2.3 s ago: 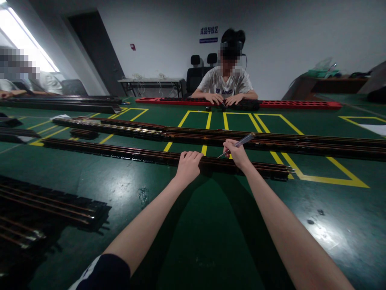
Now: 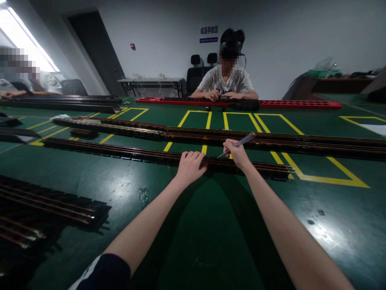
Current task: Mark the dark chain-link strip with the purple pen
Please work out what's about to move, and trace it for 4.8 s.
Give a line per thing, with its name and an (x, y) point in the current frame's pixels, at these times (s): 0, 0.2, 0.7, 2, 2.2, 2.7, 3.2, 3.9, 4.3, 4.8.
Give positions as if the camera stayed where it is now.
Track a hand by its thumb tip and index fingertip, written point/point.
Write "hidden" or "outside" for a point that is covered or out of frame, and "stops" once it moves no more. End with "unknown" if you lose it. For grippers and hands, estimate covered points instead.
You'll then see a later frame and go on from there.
dark chain-link strip: (164, 158) (164, 158) (164, 158) (163, 158) (160, 157) (154, 156) stops
left hand: (205, 163)/(206, 156) (206, 163)/(206, 156) (206, 163)/(205, 156) (204, 162)/(206, 156) (202, 162)/(205, 156) (196, 160)/(204, 155) (195, 160)/(205, 156) (206, 164)/(205, 156) stops

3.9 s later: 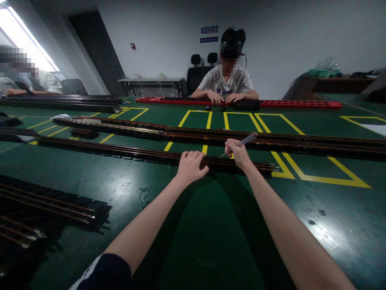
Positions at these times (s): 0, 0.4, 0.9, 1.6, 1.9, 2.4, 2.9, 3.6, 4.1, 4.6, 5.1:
dark chain-link strip: (154, 156) (154, 156) (154, 156) (151, 155) (147, 155) (142, 154) stops
left hand: (207, 164)/(206, 156) (209, 163)/(206, 156) (207, 162)/(206, 156) (204, 162)/(207, 156) (201, 161)/(206, 156) (197, 161)/(204, 155) (196, 161)/(205, 156) (196, 161)/(206, 156) (196, 161)/(205, 156) (201, 163)/(206, 156) (208, 164)/(207, 156)

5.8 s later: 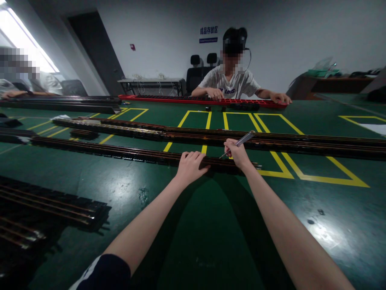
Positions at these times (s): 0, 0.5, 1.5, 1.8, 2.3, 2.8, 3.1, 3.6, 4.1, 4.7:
dark chain-link strip: (141, 155) (140, 155) (136, 154) (131, 153) (126, 152) (126, 152) (126, 153) (125, 153) (119, 153) (120, 153)
purple pen: (238, 143) (238, 143) (236, 144) (236, 144) (237, 144) (240, 144) (240, 144) (240, 144) (245, 147) (256, 147)
left hand: (209, 164)/(206, 157) (208, 164)/(206, 156) (203, 162)/(206, 156) (200, 161)/(206, 156) (196, 161)/(205, 156) (197, 161)/(205, 155) (203, 163)/(206, 156) (207, 164)/(206, 156) stops
right hand: (224, 143)/(228, 151) (224, 142)/(227, 151) (220, 142)/(225, 151) (220, 142)/(224, 151) (222, 143)/(225, 152) (224, 142)/(228, 151) (225, 142)/(229, 151) (224, 142)/(228, 151) (229, 143)/(233, 152) (238, 144)/(241, 154)

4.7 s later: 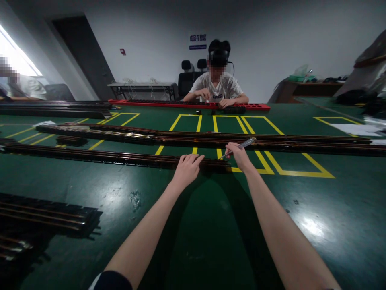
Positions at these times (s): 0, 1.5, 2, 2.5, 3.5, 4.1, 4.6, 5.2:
dark chain-link strip: (110, 157) (110, 158) (106, 156) (107, 158) (108, 159) (117, 159) (120, 159) (135, 160)
purple pen: (240, 147) (245, 150) (257, 154) (242, 163) (225, 166) (229, 166) (228, 166) (226, 167)
left hand: (197, 164)/(203, 156) (198, 164)/(204, 157) (198, 163)/(203, 156) (198, 163)/(197, 158) (199, 164)/(196, 156) stops
right hand: (225, 145)/(227, 153) (232, 144)/(235, 154) (245, 143)/(246, 153) (231, 153)/(229, 154) (215, 167)/(222, 163) (232, 167)/(227, 162) (223, 164)/(225, 162) (226, 168)/(220, 158)

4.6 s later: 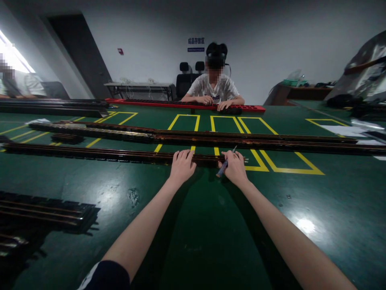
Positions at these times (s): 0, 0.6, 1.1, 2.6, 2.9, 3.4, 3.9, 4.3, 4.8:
dark chain-link strip: (119, 155) (134, 157) (134, 157) (159, 159) (160, 159) (172, 159) (172, 159) (188, 160) (188, 160)
right hand: (221, 162)/(222, 160) (224, 165)/(217, 156) (222, 162)/(222, 159) (226, 165)/(222, 161) (220, 163)/(222, 160) (228, 166)/(224, 161) (221, 163)/(224, 159) (230, 167)/(225, 160) (222, 163)/(222, 160)

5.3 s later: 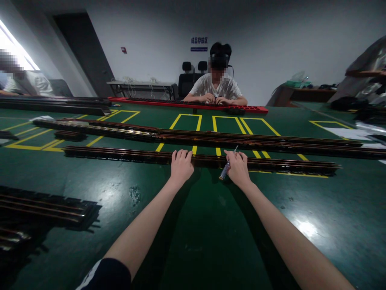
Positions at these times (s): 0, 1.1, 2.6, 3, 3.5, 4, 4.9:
dark chain-link strip: (204, 161) (221, 162) (231, 162) (243, 163) (243, 164) (258, 164) (268, 165)

